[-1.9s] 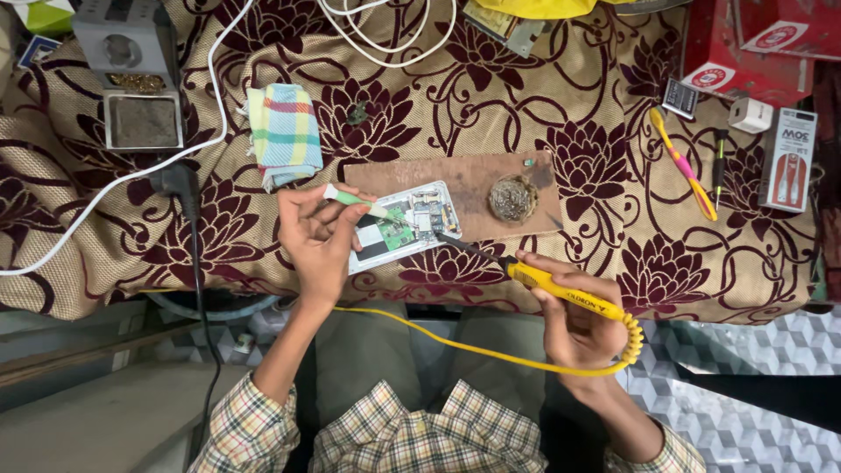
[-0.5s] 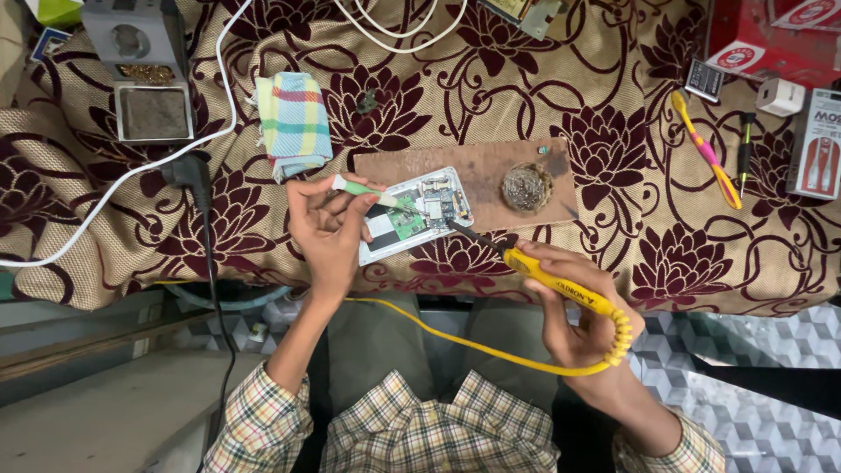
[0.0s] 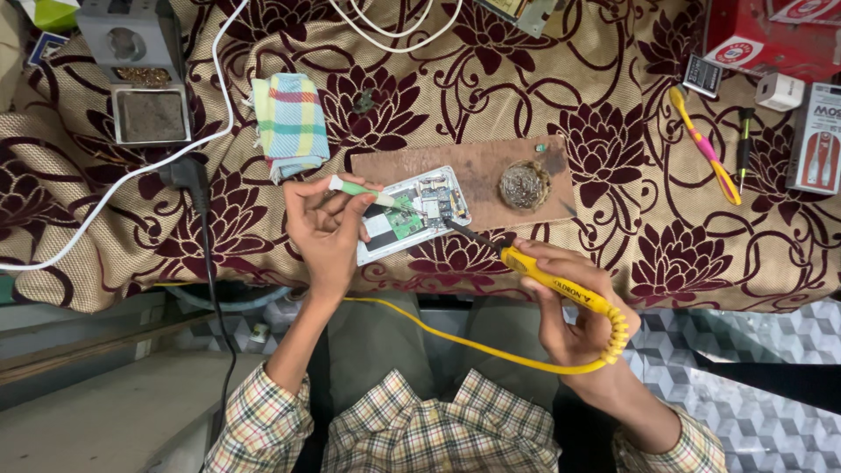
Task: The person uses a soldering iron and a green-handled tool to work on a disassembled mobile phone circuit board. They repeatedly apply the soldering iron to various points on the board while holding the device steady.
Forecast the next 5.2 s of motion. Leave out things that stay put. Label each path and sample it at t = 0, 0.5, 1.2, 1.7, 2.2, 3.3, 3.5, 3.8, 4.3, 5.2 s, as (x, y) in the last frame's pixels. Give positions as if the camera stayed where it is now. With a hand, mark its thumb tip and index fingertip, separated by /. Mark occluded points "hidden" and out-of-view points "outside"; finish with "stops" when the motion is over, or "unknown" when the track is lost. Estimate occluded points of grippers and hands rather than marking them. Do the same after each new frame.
yellow soldering iron: (531, 265) (531, 266) (530, 266) (533, 263) (530, 258) (633, 253) (639, 224) (618, 224) (557, 249) (535, 234)
right hand: (530, 274)/(544, 262) (531, 273)/(544, 263) (530, 273)/(544, 264) (532, 268)/(544, 255) (531, 266)/(543, 255) (633, 254)/(662, 250) (642, 231)/(668, 227) (620, 237)/(644, 220) (559, 262)/(581, 250) (541, 245)/(557, 229)

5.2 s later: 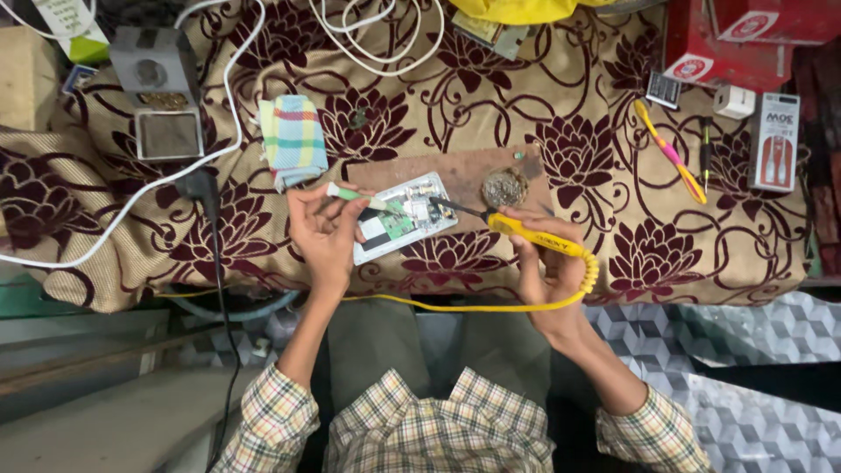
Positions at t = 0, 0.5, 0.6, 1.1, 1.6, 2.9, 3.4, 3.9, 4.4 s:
yellow soldering iron: (511, 226) (510, 204) (507, 198) (518, 198) (516, 194) (501, 201) stops
right hand: (517, 236)/(529, 220) (517, 210)/(524, 197) (518, 206)/(523, 190) (530, 207)/(540, 192) (525, 201)/(537, 183) (506, 213)/(513, 196) stops

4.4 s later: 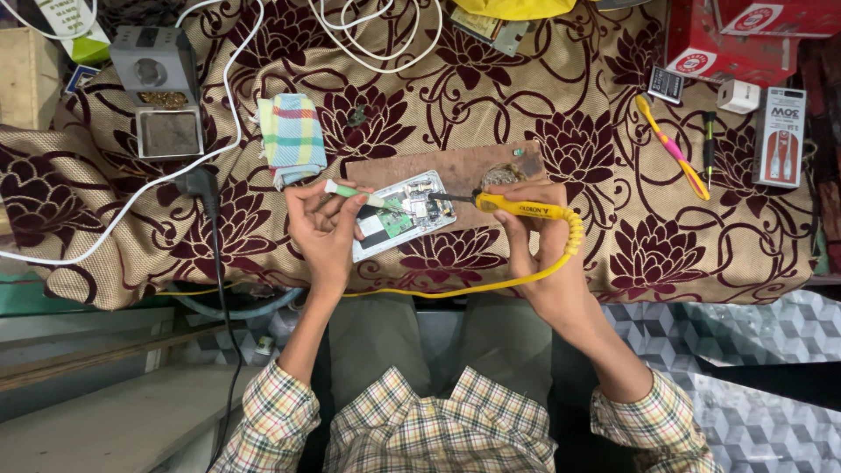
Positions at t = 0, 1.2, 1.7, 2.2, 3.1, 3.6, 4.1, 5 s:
yellow soldering iron: (499, 204) (497, 206) (496, 209) (496, 204) (498, 203) (505, 198) (562, 174) (512, 172)
right hand: (502, 213)/(510, 197) (501, 217)/(506, 203) (502, 219)/(505, 204) (501, 214)/(506, 199) (501, 212)/(510, 196) (511, 209)/(514, 192) (564, 177)/(569, 163) (528, 175)/(536, 159)

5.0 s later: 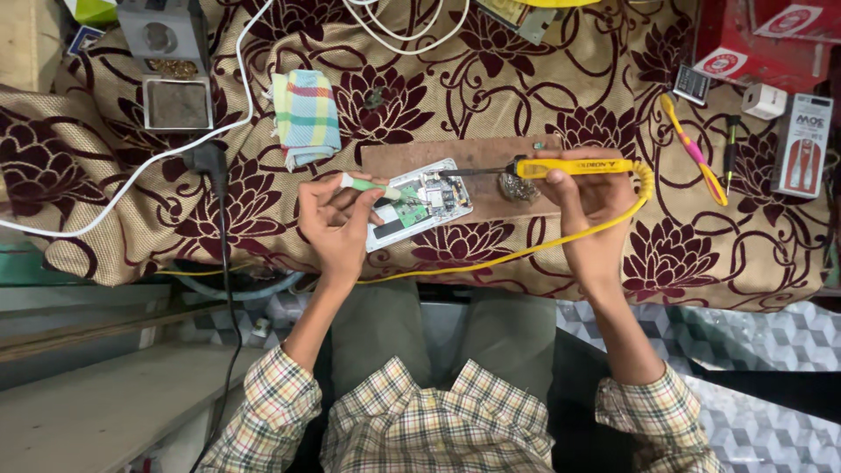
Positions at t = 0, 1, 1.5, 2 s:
yellow soldering iron: (540, 168) (532, 116) stops
right hand: (556, 172)/(566, 156) (552, 112)/(551, 93) stops

